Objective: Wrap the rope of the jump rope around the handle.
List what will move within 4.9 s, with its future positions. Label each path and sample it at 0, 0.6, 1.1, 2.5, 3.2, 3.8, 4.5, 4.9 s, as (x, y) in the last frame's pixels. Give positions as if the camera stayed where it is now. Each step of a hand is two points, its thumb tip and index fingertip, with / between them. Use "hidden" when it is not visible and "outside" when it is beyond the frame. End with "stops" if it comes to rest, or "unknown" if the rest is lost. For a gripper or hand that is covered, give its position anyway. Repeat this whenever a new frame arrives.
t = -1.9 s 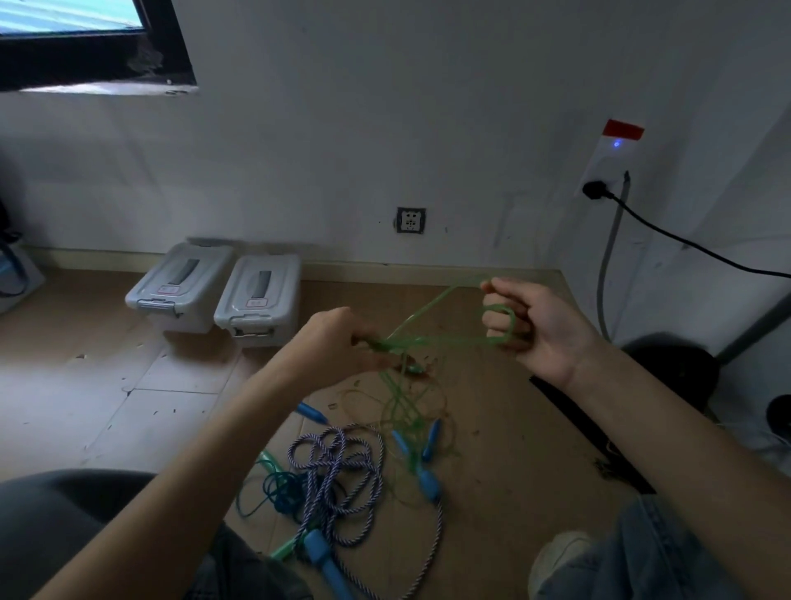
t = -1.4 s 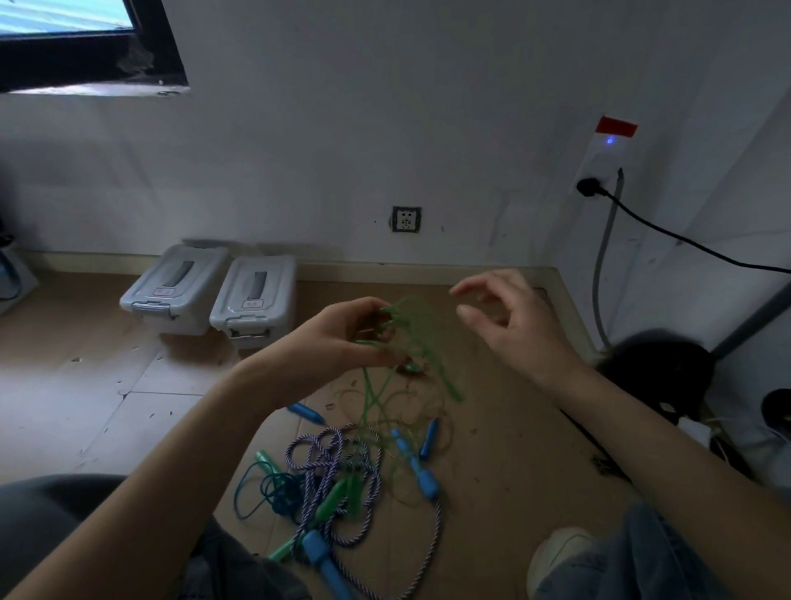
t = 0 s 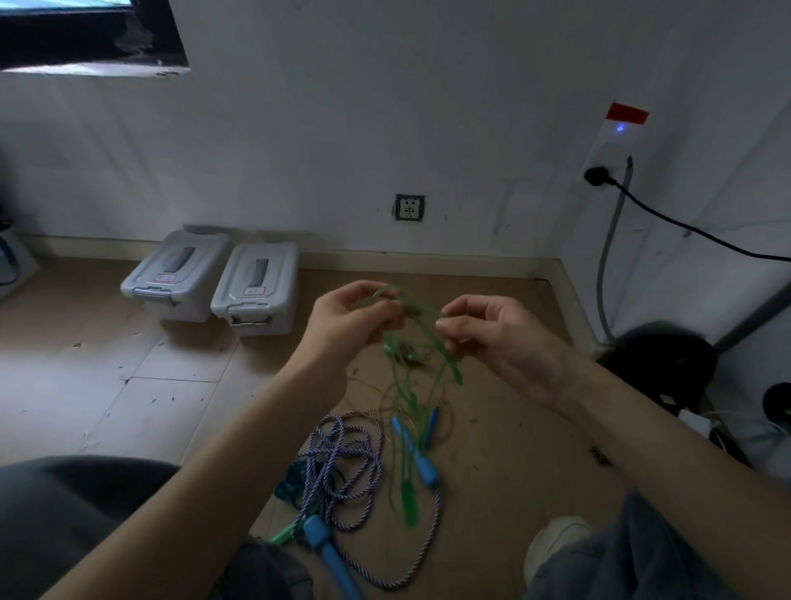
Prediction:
green jump rope: (405, 359) (411, 359) (424, 328) (405, 374) (420, 378) (434, 318) (407, 339) (408, 358)
left hand: (407, 307)/(405, 298) (377, 318)/(368, 308) (358, 296)/(343, 296) (419, 383)/(416, 346) (408, 351)/(410, 340) (417, 303)/(431, 297) (362, 268)/(362, 275) (417, 312)/(421, 333)
right hand: (431, 329)/(439, 326) (441, 309)/(444, 323) (473, 292)/(463, 300) (464, 330)/(444, 316) (432, 374)/(443, 375) (434, 322)/(431, 322) (442, 351)/(449, 350) (420, 337)/(419, 336)

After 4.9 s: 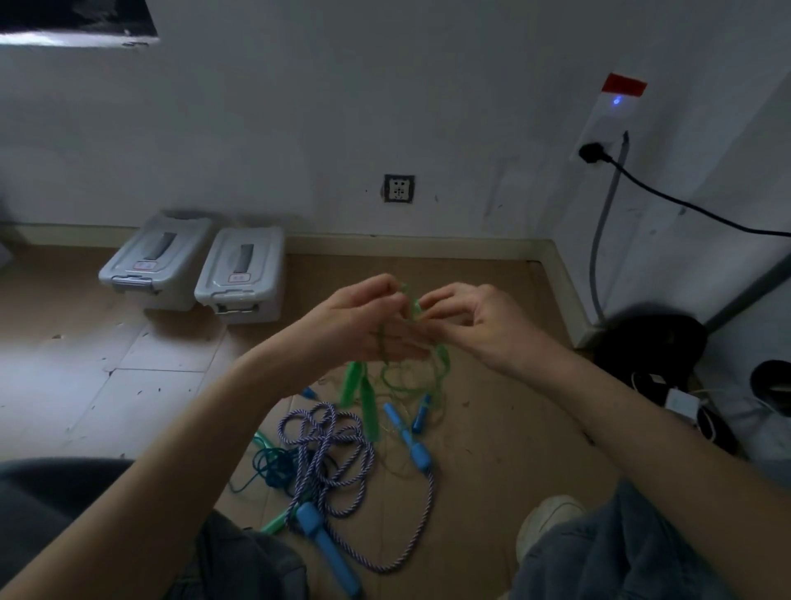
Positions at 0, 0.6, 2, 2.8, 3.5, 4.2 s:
green jump rope: (395, 346) (423, 312) (385, 384) (391, 346) (444, 375) (402, 358)
left hand: (405, 298)/(409, 320) (288, 280)/(300, 287) (398, 315)/(412, 347) (332, 259)/(346, 273) (446, 364)/(452, 358) (408, 337)/(397, 267)
right hand: (409, 324)/(408, 323) (550, 251)/(538, 256) (427, 326)/(422, 336) (469, 314)/(463, 317) (450, 292)/(443, 283) (449, 302)/(446, 295)

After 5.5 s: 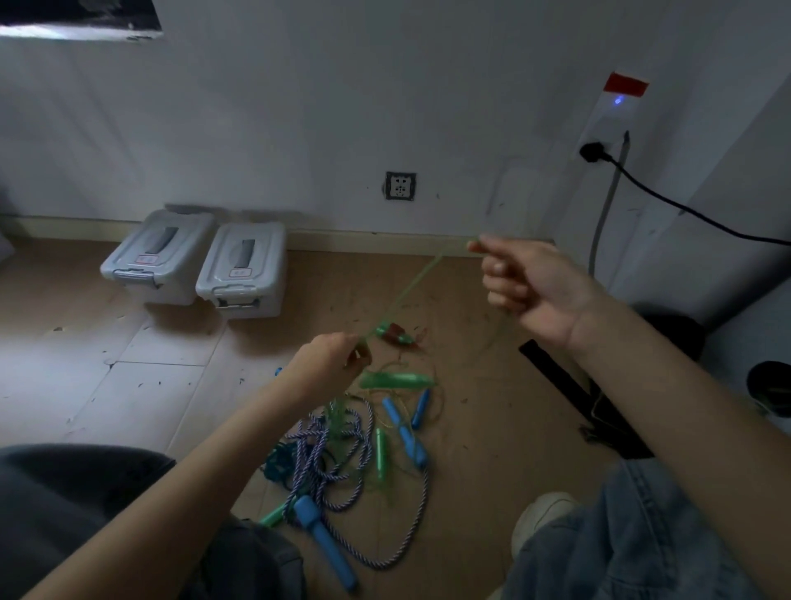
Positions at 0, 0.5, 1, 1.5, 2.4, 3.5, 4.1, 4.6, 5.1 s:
green jump rope: (365, 377) (393, 387) (393, 371) (396, 352) (350, 344) (356, 375) (408, 370) (398, 357) (354, 362)
left hand: (369, 356)/(371, 355) (419, 384)/(437, 341) (392, 333)/(401, 344) (393, 323)/(394, 335) (303, 236)/(285, 268) (372, 315)/(378, 352) (398, 307)/(409, 319) (374, 336)/(377, 335) (360, 285)/(371, 302)
right hand: (479, 237)/(470, 247) (417, 366)/(398, 331) (426, 322)/(419, 306) (424, 302)/(409, 307) (436, 314)/(430, 362) (492, 245)/(488, 232) (395, 308)/(396, 328) (481, 247)/(482, 266) (452, 296)/(460, 274)

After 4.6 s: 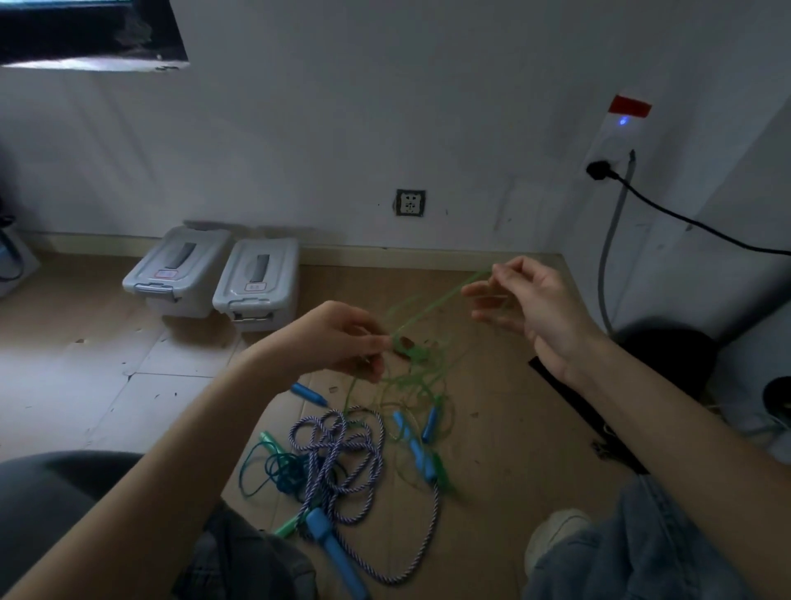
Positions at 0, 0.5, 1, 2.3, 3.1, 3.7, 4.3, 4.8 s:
green jump rope: (414, 369) (371, 373) (428, 360) (434, 375) (390, 387) (384, 351) (376, 342) (374, 356)
left hand: (391, 348)/(394, 348) (378, 299)/(388, 316) (380, 349)/(371, 360) (423, 362)/(420, 304) (425, 322)/(413, 343) (375, 299)/(379, 305) (374, 281)/(381, 296) (386, 286)/(402, 297)
right hand: (493, 263)/(494, 281) (465, 310)/(473, 289) (460, 303)/(456, 302) (449, 273)/(421, 291) (441, 307)/(428, 302) (473, 266)/(466, 277) (458, 297)/(450, 304) (451, 340)/(451, 334)

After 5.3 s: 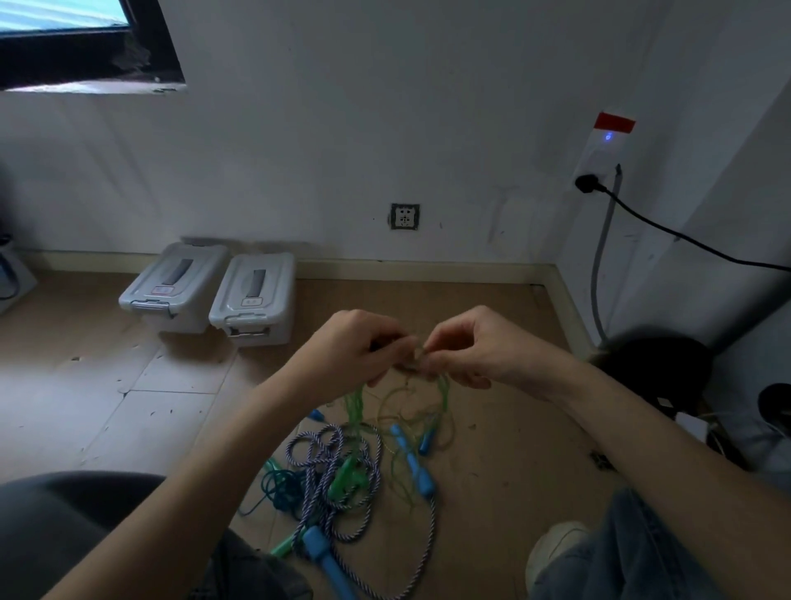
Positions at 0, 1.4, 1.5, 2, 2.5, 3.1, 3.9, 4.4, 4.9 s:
green jump rope: (377, 396) (361, 385) (361, 382) (388, 399) (406, 388) (401, 400) (448, 396) (433, 401) (432, 402)
left hand: (417, 341)/(409, 362) (320, 331)/(346, 360) (339, 342)/(345, 374) (378, 362)/(363, 381) (392, 265)/(414, 292) (423, 323)/(426, 341) (411, 338)/(422, 341) (407, 305)/(412, 309) (430, 400)/(434, 431)
right hand: (416, 361)/(420, 368) (500, 275)/(491, 299) (528, 266)/(512, 280) (498, 340)/(481, 338) (463, 323)/(459, 319) (439, 326)/(424, 320) (430, 271)/(421, 290) (432, 319)/(433, 345) (498, 232)/(475, 239)

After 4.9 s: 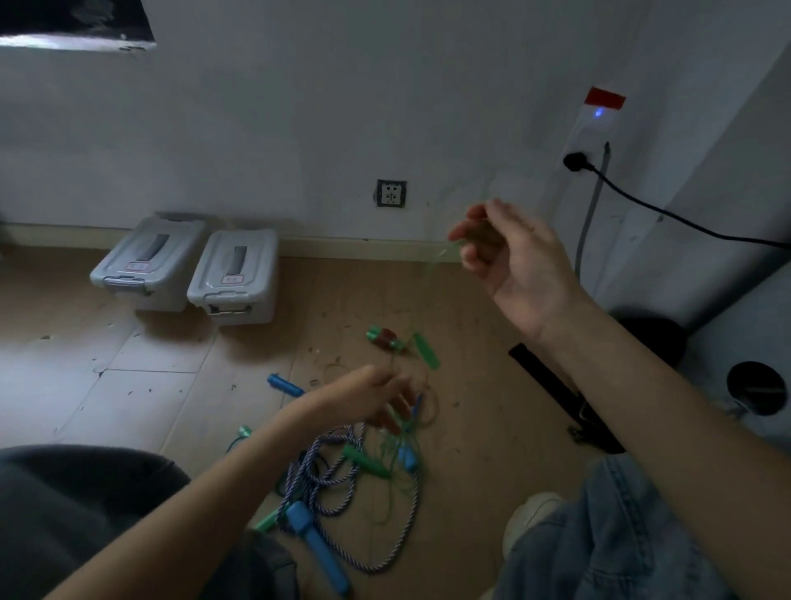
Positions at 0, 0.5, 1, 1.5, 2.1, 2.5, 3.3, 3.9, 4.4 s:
green jump rope: (414, 377) (377, 372) (402, 366) (409, 334) (350, 350) (384, 346) (379, 364) (397, 388) (400, 396)
left hand: (413, 377)/(416, 407) (372, 247)/(396, 265) (389, 297)/(393, 308) (413, 299)/(414, 291) (337, 225)/(350, 245) (384, 299)/(388, 296) (344, 299)/(344, 300) (345, 276)/(397, 323) (372, 375)/(383, 357)
right hand: (483, 204)/(460, 211) (398, 357)/(386, 365) (437, 310)/(432, 301) (427, 268)/(412, 279) (448, 301)/(444, 284) (416, 280)/(411, 287) (449, 283)/(461, 295) (439, 270)/(457, 313) (450, 282)/(447, 312)

